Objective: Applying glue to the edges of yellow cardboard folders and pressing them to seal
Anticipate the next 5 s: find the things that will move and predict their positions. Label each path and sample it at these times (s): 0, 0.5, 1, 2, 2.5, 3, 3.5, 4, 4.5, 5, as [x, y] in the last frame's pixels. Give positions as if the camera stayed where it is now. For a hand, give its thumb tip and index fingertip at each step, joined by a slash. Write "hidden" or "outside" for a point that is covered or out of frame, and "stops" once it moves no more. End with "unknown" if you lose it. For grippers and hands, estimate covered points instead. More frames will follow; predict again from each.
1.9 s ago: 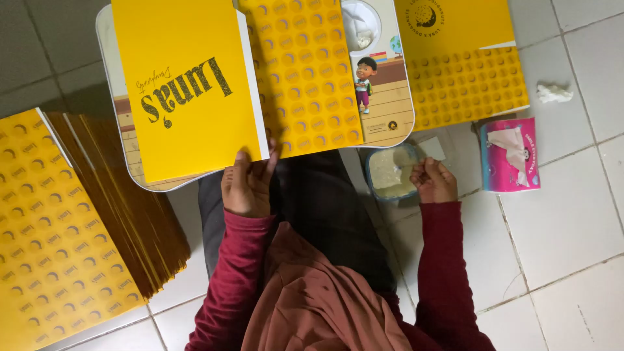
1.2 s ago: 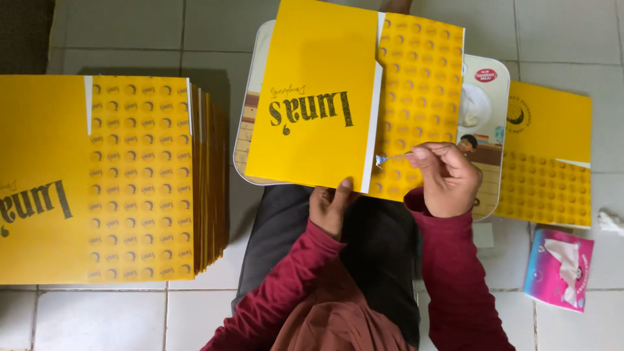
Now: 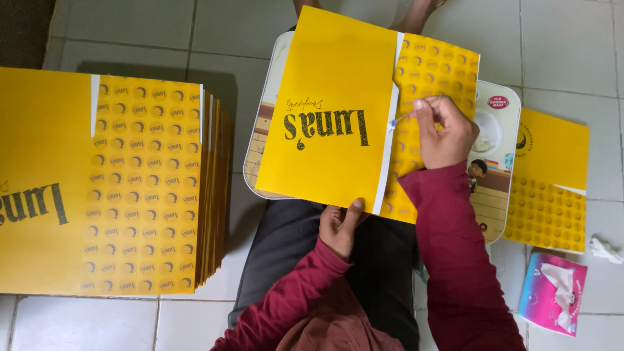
glue applicator stick with blue tip: [405, 117] [402, 145] [406, 109] [403, 121] [405, 104] [407, 80] [395, 175] [396, 153] [394, 189] [394, 253]
right hand: [423, 100]/[419, 115] [413, 128]/[412, 142] [418, 93]/[417, 109] [413, 100]/[412, 117] [414, 85]/[413, 100] [422, 62]/[417, 78] [406, 158]/[404, 172] [407, 139]/[407, 153] [403, 178]/[400, 183] [401, 250]/[399, 252]

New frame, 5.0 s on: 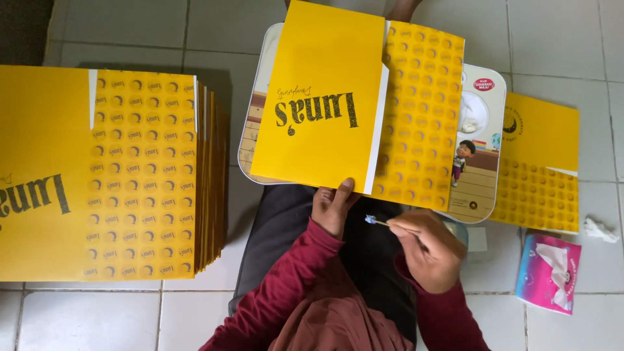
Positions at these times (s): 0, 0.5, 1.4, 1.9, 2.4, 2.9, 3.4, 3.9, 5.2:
yellow Luna's cardboard folder: [359, 105] [371, 122] [385, 119] [371, 117] [367, 101] stops
glue applicator stick with blue tip: [387, 224] [501, 257] [446, 241] [479, 258] [408, 208] [391, 203] [397, 197] [397, 210] [402, 165]
left hand: [350, 181]/[355, 172] [346, 190]/[345, 171] [357, 182]/[357, 168] [351, 181]/[348, 182] [362, 177]/[356, 184] [365, 173]/[359, 183] [365, 173]/[359, 184] [364, 173]/[360, 182] [367, 178]/[362, 177]
right hand: [393, 222]/[391, 223] [534, 272]/[526, 268] [464, 240]/[457, 241] [515, 260]/[503, 258] [418, 229]/[421, 230] [396, 223]/[395, 222] [403, 220]/[401, 219] [407, 229]/[402, 235] [428, 165]/[409, 171]

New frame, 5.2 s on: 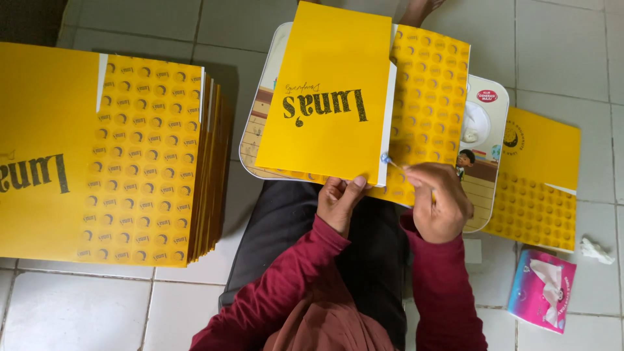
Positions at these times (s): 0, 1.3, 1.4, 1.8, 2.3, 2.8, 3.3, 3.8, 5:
yellow Luna's cardboard folder: [365, 105] [386, 117] [383, 113] [380, 113] [370, 102] [374, 102] [370, 102] stops
glue applicator stick with blue tip: [398, 167] [470, 263] stops
left hand: [363, 178]/[359, 177] [360, 183]/[352, 170] [350, 186]/[342, 172] [343, 185]/[344, 170] [351, 186]/[347, 169] [355, 179]/[353, 162] [356, 181]/[355, 163] [357, 182]/[358, 166] [358, 186]/[358, 169]
right hand: [421, 167]/[403, 171] [493, 279]/[496, 278] [504, 278]/[506, 276] [380, 227]/[375, 211] [416, 198]/[418, 195] [412, 199]/[428, 180] [403, 197]/[421, 180] [402, 193]/[420, 177] [399, 190]/[413, 175]

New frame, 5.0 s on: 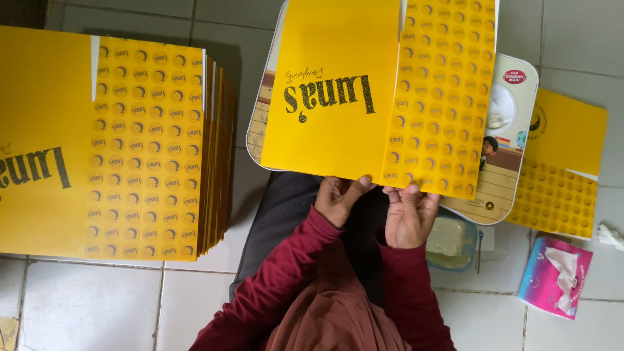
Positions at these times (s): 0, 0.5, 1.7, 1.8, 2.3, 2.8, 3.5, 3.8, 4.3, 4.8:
yellow Luna's cardboard folder: [380, 90] [377, 93] [378, 89] [378, 91] [379, 94] [373, 106] [369, 102] stops
left hand: [370, 179]/[369, 161] [368, 177]/[367, 161] [382, 178]/[368, 162] [384, 174]/[366, 157] [378, 173]/[356, 154] [367, 181]/[348, 166] [367, 181]/[347, 162] [366, 180]/[347, 165] [365, 182]/[344, 163] [365, 188]/[339, 166]
right hand: [413, 183]/[429, 166] [392, 186]/[401, 177] [385, 179]/[401, 172] [394, 189]/[402, 176] [387, 177]/[378, 190] [434, 13]/outside [408, 27]/[409, 27] [396, 56]/[402, 55] [395, 59]/[405, 56] [395, 62]/[403, 55]

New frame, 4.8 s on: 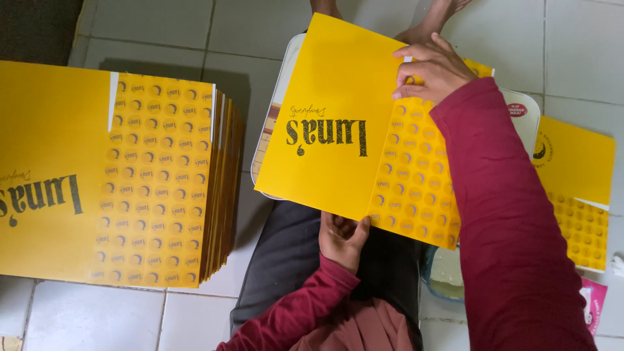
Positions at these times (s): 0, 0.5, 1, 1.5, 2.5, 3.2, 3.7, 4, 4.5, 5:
left hand: [367, 219]/[342, 196] [365, 219]/[342, 197] [358, 234]/[359, 220] [380, 185]/[386, 160] [378, 190]/[394, 143] [379, 193]/[394, 141] [384, 197]/[392, 146] [378, 117]/[398, 100] [390, 110]/[407, 96] [390, 104]/[404, 90]
right hand: [397, 96]/[405, 89] [395, 95]/[403, 89] [398, 97]/[407, 91] [397, 96]/[406, 91] [395, 98]/[406, 89] [395, 99]/[409, 73] [408, 122]/[403, 107] [408, 120]/[401, 105] [379, 200]/[387, 169] [390, 226]/[388, 200]

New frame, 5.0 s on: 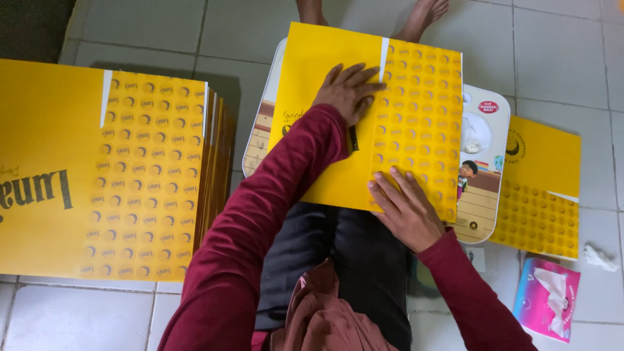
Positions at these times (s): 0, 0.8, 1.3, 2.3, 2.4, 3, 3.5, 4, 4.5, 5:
small crumpled white tissue wad: [472, 146] [485, 123] [376, 148] [375, 194] [376, 192] [373, 195] [374, 198] stops
right hand: [373, 211]/[370, 184] [495, 123]/[496, 126] [393, 158]/[372, 149] [384, 208]/[372, 200] [384, 207]/[373, 194] [387, 207]/[372, 203] [382, 208]/[373, 206] [382, 210]/[374, 206] [381, 207]/[375, 205] [386, 212]/[373, 205]

